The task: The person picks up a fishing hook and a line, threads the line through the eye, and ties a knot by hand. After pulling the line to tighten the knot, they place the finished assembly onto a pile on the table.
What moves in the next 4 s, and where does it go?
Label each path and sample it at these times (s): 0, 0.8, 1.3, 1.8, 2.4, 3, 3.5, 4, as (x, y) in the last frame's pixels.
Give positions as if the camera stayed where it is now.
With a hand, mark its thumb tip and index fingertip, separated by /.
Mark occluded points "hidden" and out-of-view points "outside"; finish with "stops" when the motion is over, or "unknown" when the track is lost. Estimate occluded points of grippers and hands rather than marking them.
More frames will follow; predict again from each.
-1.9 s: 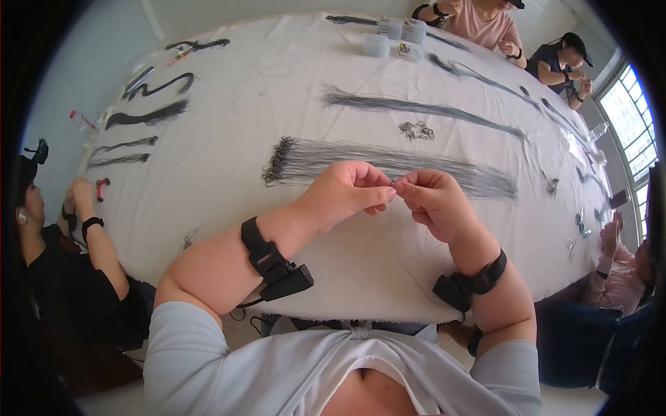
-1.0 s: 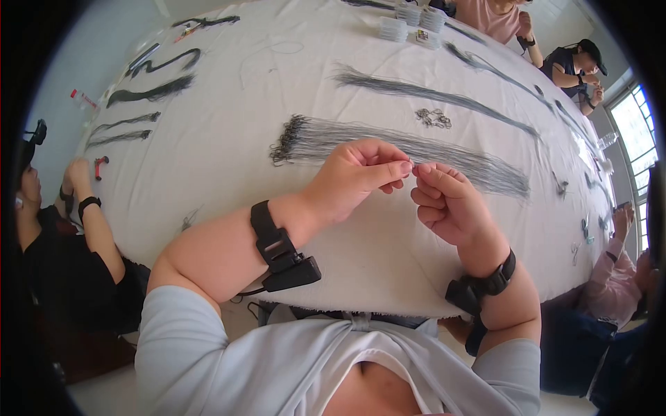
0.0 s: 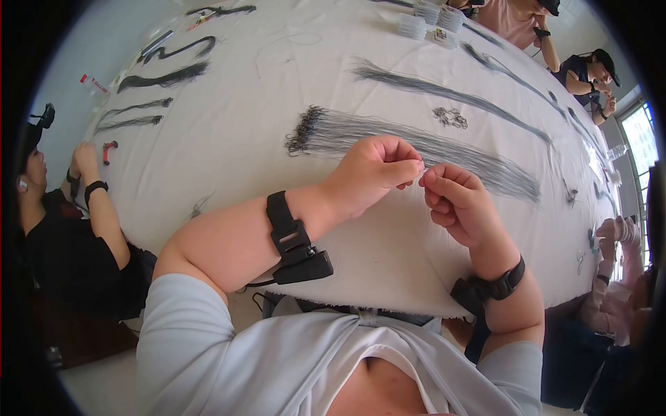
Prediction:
small metal fishing hook: (425, 167) (433, 167) (434, 177) (437, 203) stops
thin dark fishing line: (414, 213) (418, 220) (432, 226) (431, 238) (429, 239) stops
left hand: (419, 166)/(419, 165) (425, 171)/(429, 165) (427, 183)/(429, 179) (432, 203)/(433, 201) (433, 202)/(435, 201) (430, 205)/(432, 205) (433, 208)/(432, 206) (433, 194)/(436, 200)
right hand: (431, 176)/(427, 181) (444, 171)/(439, 180) (449, 176)/(442, 171) (445, 192)/(445, 186) (446, 192)/(445, 187) (444, 199)/(443, 194) (439, 197)/(439, 195) (440, 195)/(440, 191)

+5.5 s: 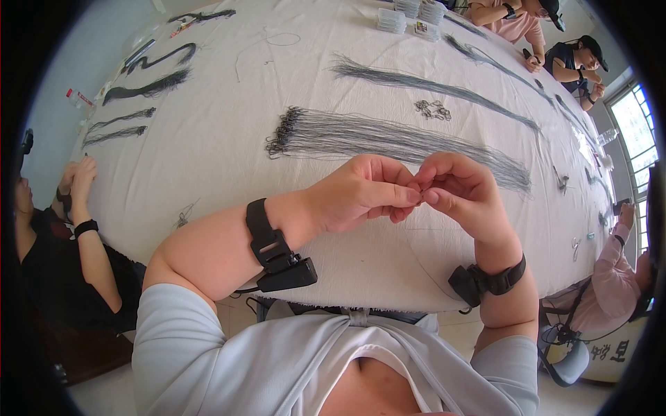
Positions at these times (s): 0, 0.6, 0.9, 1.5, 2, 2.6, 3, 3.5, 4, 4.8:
small metal fishing hook: (419, 202) (422, 204) (418, 201) (419, 204) (418, 200) (420, 191) (408, 162) (386, 132) (385, 131) (405, 155)
thin dark fishing line: (411, 241) (414, 241) (413, 241) (413, 242) (406, 236) (410, 226) (416, 206) (419, 203) (486, 245) (501, 138)
left hand: (415, 194)/(418, 198) (417, 196)/(418, 200) (412, 188)/(420, 197) (414, 195)/(418, 197) (415, 194)/(416, 196) (414, 189)/(415, 192) (402, 160)/(404, 163) (378, 128)/(382, 138) (377, 127)/(380, 137) (401, 156)/(403, 159)
right hand: (431, 194)/(424, 180) (425, 191)/(424, 189) (424, 190)/(424, 187) (422, 194)/(425, 189) (424, 189)/(427, 185) (446, 160)/(442, 161) (434, 161)/(428, 172) (441, 194)/(432, 185) (568, 384)/(560, 377) (477, 157)/(484, 160)

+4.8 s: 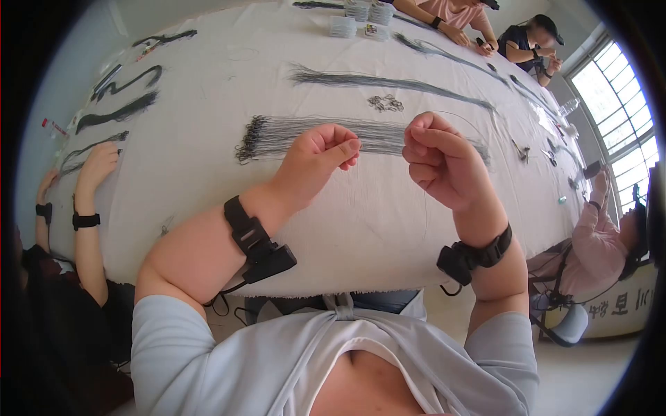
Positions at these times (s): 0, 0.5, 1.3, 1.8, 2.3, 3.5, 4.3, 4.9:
small metal fishing hook: (359, 142) (361, 142) (376, 165) (373, 162) (379, 172) (370, 178) (372, 182) (373, 183)
thin dark fishing line: (442, 112) (383, 205) (402, 190) (412, 213) (414, 203) (392, 208) stops
left hand: (356, 143)/(358, 146) (356, 148)/(357, 144) (369, 166)/(375, 169) (365, 161)/(371, 164) (369, 172)/(374, 175) (360, 187)/(359, 178) (360, 190)/(359, 183) (360, 192)/(359, 184)
right hand: (422, 131)/(429, 133) (393, 160)/(408, 157) (429, 115)/(429, 125) unknown

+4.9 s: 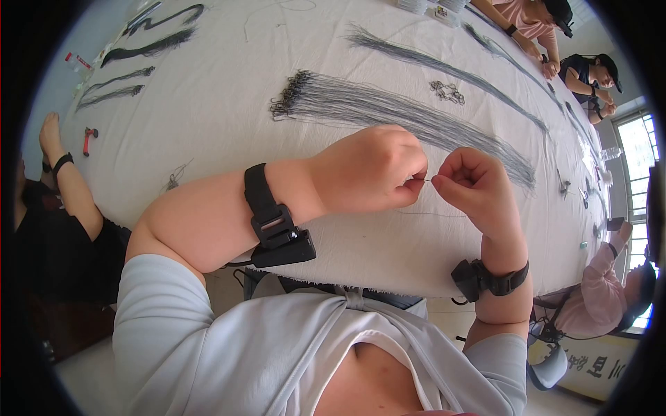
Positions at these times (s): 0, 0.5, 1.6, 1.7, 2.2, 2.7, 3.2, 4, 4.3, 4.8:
right hand: (436, 180)/(443, 180) (436, 177)/(441, 177) (438, 176)/(436, 179) (443, 171)/(438, 174) (445, 176)/(444, 179) (433, 185)/(435, 189) (435, 182)/(435, 185) (431, 184)/(430, 188) (431, 184)/(428, 188) (439, 178)/(438, 181)

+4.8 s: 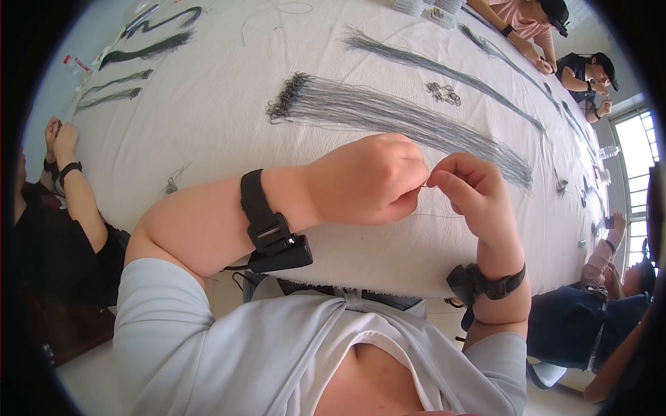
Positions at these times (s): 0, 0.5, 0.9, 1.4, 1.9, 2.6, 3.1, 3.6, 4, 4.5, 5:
small metal fishing hook: (425, 185) (426, 187) (426, 188) (428, 188) (431, 160) (421, 176) (431, 170) (424, 175) (431, 189) (432, 174) (431, 184)
thin dark fishing line: (433, 215) (434, 215) (435, 215) (437, 215) (420, 196) (416, 205) (431, 201) (418, 203) (435, 209) (439, 177) (426, 206)
left hand: (405, 188)/(408, 186) (404, 192)/(406, 191) (405, 193)/(409, 190) (406, 191)/(413, 189) (413, 163)/(421, 161) (407, 179)/(408, 177) (414, 180)/(422, 176) (408, 176)/(416, 174) (412, 193)/(423, 189) (415, 170)/(428, 170) (414, 185)/(428, 181)
right hand: (436, 179)/(434, 183) (444, 183)/(442, 181) (444, 183)/(444, 181) (443, 178)/(444, 176) (429, 182)/(433, 180) (431, 203)/(431, 190) (433, 176)/(444, 170) (433, 197)/(435, 192) (452, 186)/(456, 180) (427, 199)/(431, 197) (443, 205)/(444, 196)

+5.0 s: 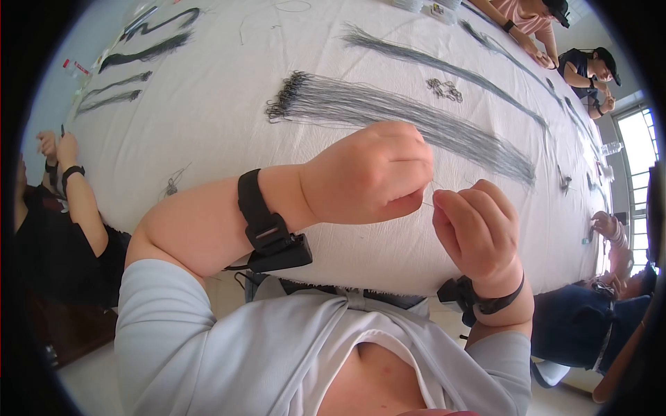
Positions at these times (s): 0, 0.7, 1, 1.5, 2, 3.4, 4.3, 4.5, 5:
small metal fishing hook: (432, 182) (439, 178) (432, 162) (432, 165) (432, 165) (427, 172) stops
left hand: (414, 183)/(428, 179) (417, 179)/(432, 179) (413, 161)/(428, 158) (415, 166)/(429, 161) (413, 167)/(428, 162) (413, 165)/(412, 167) (415, 175)/(415, 172) (415, 176)/(417, 173) (415, 177)/(420, 173)
right hand: (444, 203)/(445, 194) (445, 184)/(452, 179) (437, 192)/(439, 191) (442, 166)/(439, 153) (434, 172)/(436, 161) (434, 175)/(434, 170) stops

